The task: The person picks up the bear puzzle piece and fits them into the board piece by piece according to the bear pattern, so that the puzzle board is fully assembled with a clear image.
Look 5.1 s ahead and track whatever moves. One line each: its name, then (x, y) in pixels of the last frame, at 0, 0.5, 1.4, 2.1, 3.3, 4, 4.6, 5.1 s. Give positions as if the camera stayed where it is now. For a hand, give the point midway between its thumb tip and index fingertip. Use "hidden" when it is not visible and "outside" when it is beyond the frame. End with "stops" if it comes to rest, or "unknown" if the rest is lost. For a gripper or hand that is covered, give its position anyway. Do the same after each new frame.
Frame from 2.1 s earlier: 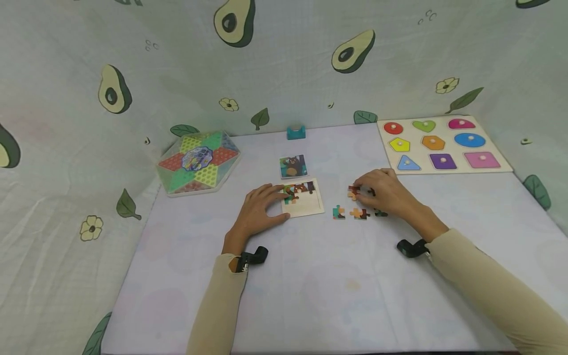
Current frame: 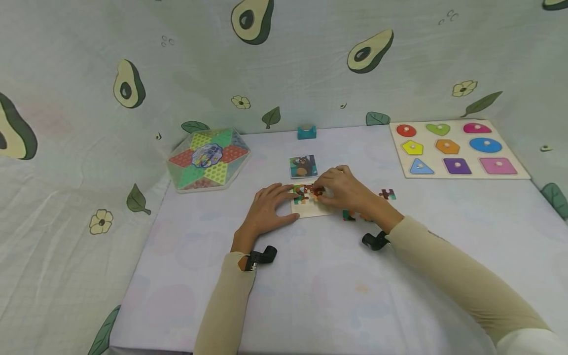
right hand: (318, 194) (314, 196) (312, 199) (311, 200) (351, 192) (381, 193) (396, 194) (399, 196)

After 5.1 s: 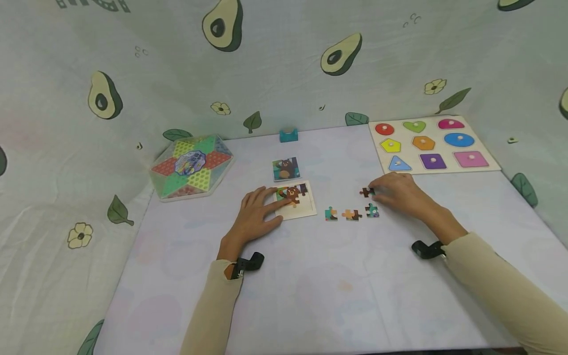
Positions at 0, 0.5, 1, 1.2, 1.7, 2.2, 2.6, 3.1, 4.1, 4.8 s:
dark brown and purple edge puzzle piece: (367, 192) (366, 191) (365, 190) (365, 189) (365, 190) (364, 190) (362, 187) (359, 183) (344, 182) (334, 184)
right hand: (377, 193) (375, 193) (374, 192) (374, 192) (372, 193) (374, 194) (372, 190) (369, 187) (354, 185) (342, 187)

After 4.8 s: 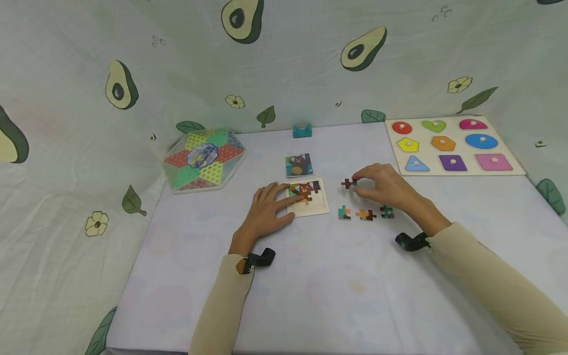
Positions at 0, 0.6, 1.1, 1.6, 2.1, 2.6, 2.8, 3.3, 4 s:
dark brown and purple edge puzzle piece: (349, 183) (337, 184) (330, 187) (323, 189) (319, 192) stops
right hand: (358, 186) (346, 188) (337, 190) (330, 192) (324, 195) (321, 197) (321, 198) (318, 197) (332, 199)

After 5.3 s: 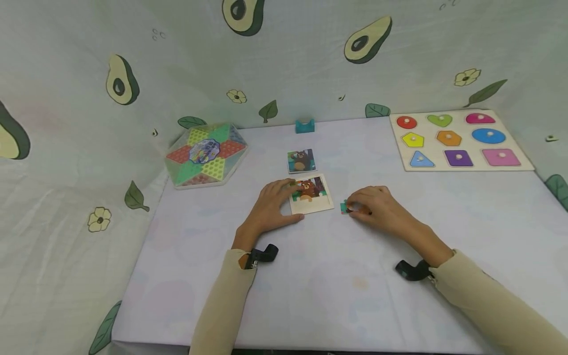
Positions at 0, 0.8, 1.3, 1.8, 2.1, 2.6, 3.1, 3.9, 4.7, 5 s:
teal and orange corner puzzle piece: (347, 207) (334, 201) (318, 199) (306, 200) (304, 200) (298, 201) stops
right hand: (353, 212) (342, 207) (323, 203) (311, 205) (309, 205) (302, 208) stops

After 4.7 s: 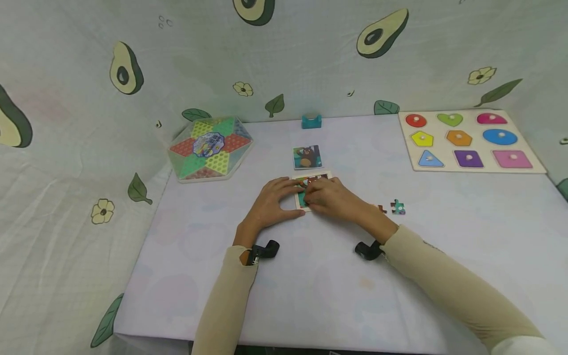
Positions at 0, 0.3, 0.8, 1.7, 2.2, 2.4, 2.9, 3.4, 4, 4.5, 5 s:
right hand: (308, 206) (308, 204) (310, 203) (311, 207) (310, 211) (311, 213) (310, 215) (312, 216) (356, 204) (391, 209) (385, 212)

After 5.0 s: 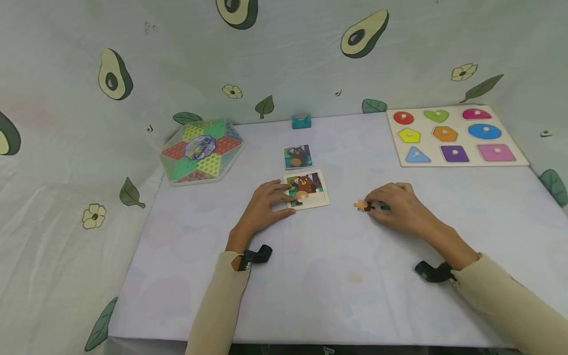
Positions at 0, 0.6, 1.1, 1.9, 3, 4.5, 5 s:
orange and brown bear belly puzzle piece: (364, 205) (340, 195) (316, 195) (305, 197) stops
right hand: (373, 209) (348, 199) (325, 199) (314, 201) (309, 205) (394, 205) (391, 202)

